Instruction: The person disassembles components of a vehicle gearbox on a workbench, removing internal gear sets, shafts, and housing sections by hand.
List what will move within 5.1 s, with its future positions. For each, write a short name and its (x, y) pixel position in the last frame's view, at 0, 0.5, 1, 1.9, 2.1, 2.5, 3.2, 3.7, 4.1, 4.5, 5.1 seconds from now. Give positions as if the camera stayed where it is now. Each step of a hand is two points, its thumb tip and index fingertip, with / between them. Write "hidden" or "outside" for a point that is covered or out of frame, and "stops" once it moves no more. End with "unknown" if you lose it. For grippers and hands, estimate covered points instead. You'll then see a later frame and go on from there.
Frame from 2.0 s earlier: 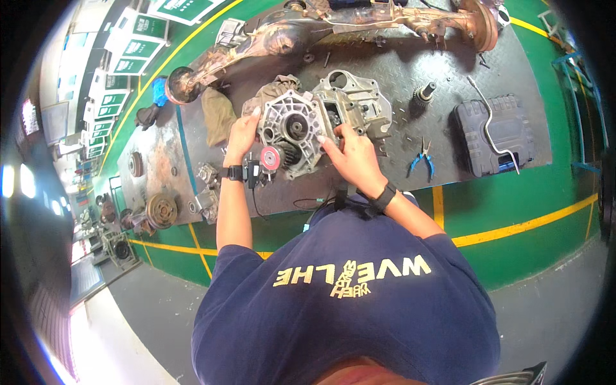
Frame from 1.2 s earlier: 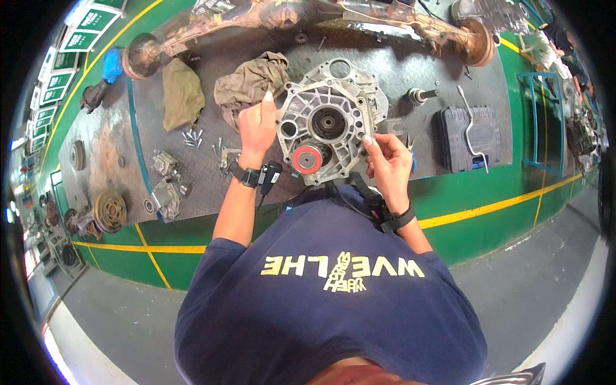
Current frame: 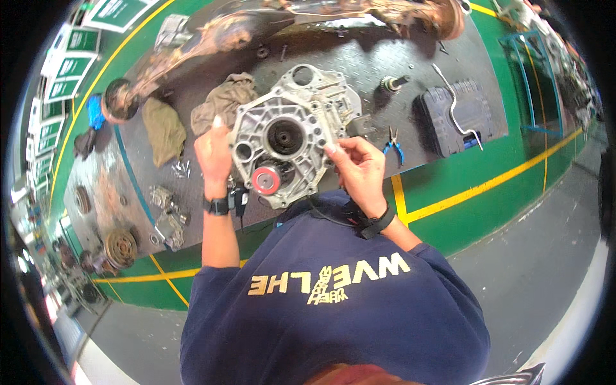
ribbed aluminium gearbox housing cover: (282, 146) (276, 157) (258, 187) (165, 210) (131, 179) (130, 146) (140, 161) stops
left hand: (224, 115)/(227, 133) (193, 132)/(222, 135) (166, 160)/(196, 168) (154, 226)/(170, 231) (134, 196)/(144, 197) (135, 162)/(144, 162) (135, 177)/(139, 176) outside/(304, 381) outside (279, 303)/(301, 306) (272, 223)/(273, 215)
right hand: (334, 148)/(338, 147) (323, 174)/(333, 162) (327, 191)/(335, 179) (163, 178)/(172, 174) (125, 149)/(137, 141) (121, 126)/(135, 117) (161, 140)/(170, 133) (340, 209)/(342, 210) (371, 219)/(370, 218) (369, 213)/(371, 214) (397, 184)/(395, 189)

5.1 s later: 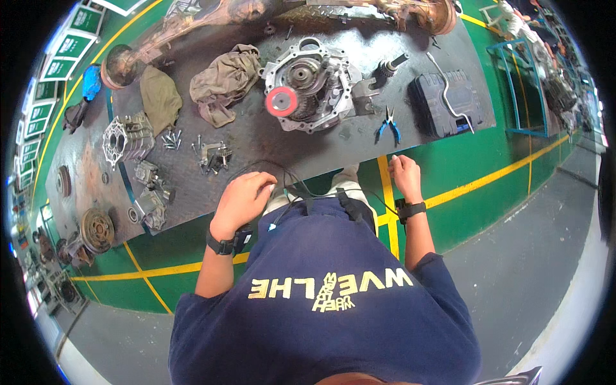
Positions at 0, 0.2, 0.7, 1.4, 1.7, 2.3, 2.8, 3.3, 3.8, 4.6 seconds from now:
gearbox base casing with gear shafts: (312, 89) (312, 89) (312, 89) (312, 89) (312, 89) (312, 89) (312, 89) (312, 89) (312, 89) (326, 127)
left hand: (270, 188)/(271, 180) (306, 181)/(306, 177) (354, 181)/(353, 176) (347, 227)/(346, 221) (333, 248)/(332, 242) (368, 224)/(375, 215) (385, 257)/(399, 283) (360, 225)/(362, 208) (287, 138)/(282, 130) (295, 145)/(293, 141)
right hand: (395, 158)/(392, 165) (387, 148)/(388, 155) (363, 173)/(367, 179) (404, 203)/(403, 204) (433, 206)/(431, 204) (433, 165)/(425, 163) (377, 137)/(376, 136) (384, 118)/(382, 116) (367, 59)/(374, 57) (358, 137)/(363, 140)

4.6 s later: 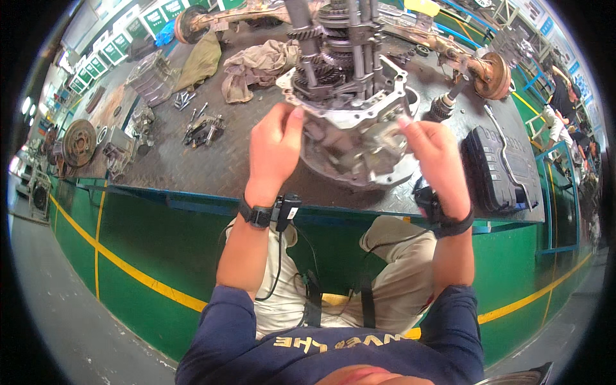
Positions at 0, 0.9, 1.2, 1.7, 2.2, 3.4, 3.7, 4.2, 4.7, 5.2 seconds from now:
shift fork on steel rod: (354, 48) (354, 48) (354, 48) (354, 48) (354, 48) (351, 43) (348, 43) (348, 43) (350, 35) (346, 13)
steel synchronizer sleeve ring: hidden hidden hidden hidden hidden (332, 16) (332, 16) (332, 16) (332, 16) outside
left hand: (301, 110)/(300, 117) (279, 58)/(278, 55) (299, 67)/(294, 56) (300, 72)/(296, 71) (309, 70)/(306, 61) (322, 86)/(315, 85) (310, 77)/(305, 77) (328, 64)/(323, 63) (295, 65)/(293, 69) (277, 65)/(278, 69)
right hand: (401, 120)/(405, 146) (389, 147)/(410, 167) (385, 148)/(405, 167) (383, 152)/(402, 170) (380, 153)/(403, 171) (363, 9)/(385, 12) (391, 47)/(405, 63) outside (369, 6)/(375, 8) outside

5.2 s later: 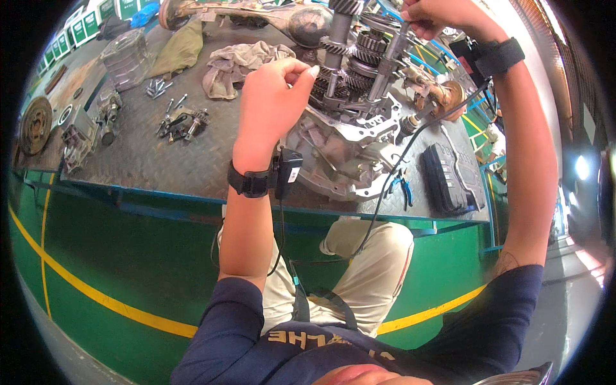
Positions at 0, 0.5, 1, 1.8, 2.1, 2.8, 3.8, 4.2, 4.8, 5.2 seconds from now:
shift fork on steel rod: (394, 50) (423, 28) (491, 93) (507, 178) (510, 198) (469, 236) (455, 253) (459, 259) (447, 251) (481, 218)
steel synchronizer sleeve ring: (379, 22) (392, 12) hidden hidden (298, 77) (264, 100) (394, 214) (402, 232) (397, 222) (361, 201)
left hand: (313, 71)/(305, 74) (326, 77)/(319, 79) (282, 64)/(277, 69) (292, 76)/(291, 74) (293, 75)/(290, 75) (251, 135)/(253, 113) (388, 246)/(405, 230) (408, 264)/(409, 244) (391, 250)/(407, 237) (363, 240)/(379, 227)
right hand: (407, 19)/(409, 25) outside (536, 59)/(532, 55) (542, 165)/(541, 162) (546, 189)/(545, 185) (496, 236)/(501, 227) (471, 263)/(479, 251) (475, 264)/(483, 256) (464, 256)/(472, 249) (483, 221)/(486, 212)

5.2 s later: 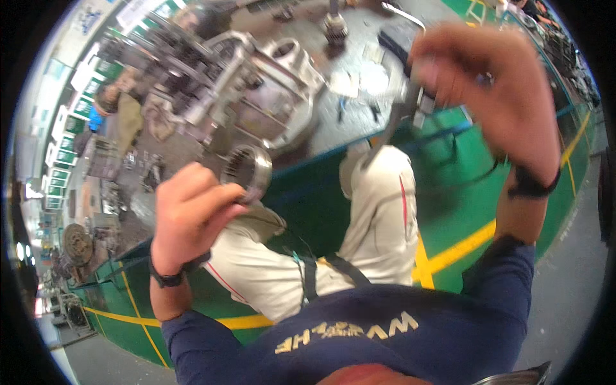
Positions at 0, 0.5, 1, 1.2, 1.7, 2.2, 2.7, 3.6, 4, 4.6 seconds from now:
shift fork on steel rod: (406, 101) (424, 79) (372, 123) (360, 135) (334, 145) (315, 162) (302, 180) (309, 173) (331, 166) (412, 104)
steel synchronizer sleeve ring: (246, 174) (257, 197) (262, 169) (258, 160) (267, 155) (266, 160) (281, 168) (280, 159) (301, 148) (395, 65)
left hand: (252, 216)/(249, 198) (258, 224)/(248, 210) (267, 198)/(259, 183) (264, 190)/(256, 176) (270, 187)/(263, 174) (268, 187)/(260, 174) (269, 197)/(270, 184) (264, 195)/(279, 170) (276, 176)/(295, 156) (261, 183)/(264, 162)
right hand: (424, 102)/(421, 83) (427, 59)/(431, 58) (397, 98)/(399, 92) (380, 117)/(378, 108) (359, 150)/(355, 140) (341, 159)/(336, 150) (323, 170)/(318, 161) (329, 168)/(323, 157) (350, 170)/(345, 154) (437, 94)/(438, 82)

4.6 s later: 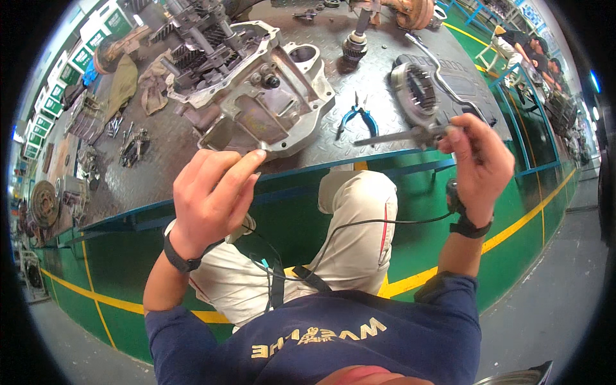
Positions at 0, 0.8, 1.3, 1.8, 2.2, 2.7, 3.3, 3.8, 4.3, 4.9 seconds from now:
shift fork on steel rod: (422, 134) (407, 131) (137, 195) (148, 171) (151, 166) (150, 160) (144, 159) (148, 151) stops
steel synchronizer sleeve ring: (416, 91) (386, 85) (128, 166) (152, 147) (158, 141) (158, 138) hidden hidden (149, 139) (149, 139)
left hand: (249, 176)/(260, 156) (268, 191)/(259, 153) (157, 223)/(153, 208) (147, 200)/(144, 195) (143, 189)/(141, 185) (143, 182)/(138, 177) (149, 167)/(146, 157) (174, 76)/(174, 63) outside unknown
right hand: (447, 130)/(452, 120) (461, 129)/(462, 108) (169, 166)/(165, 158) (179, 144)/(179, 143) (183, 141)/(183, 141) (178, 136)/(180, 136) (204, 205)/(206, 200) (248, 170)/(253, 167) (259, 143)/(266, 147) (263, 144)/(267, 144)

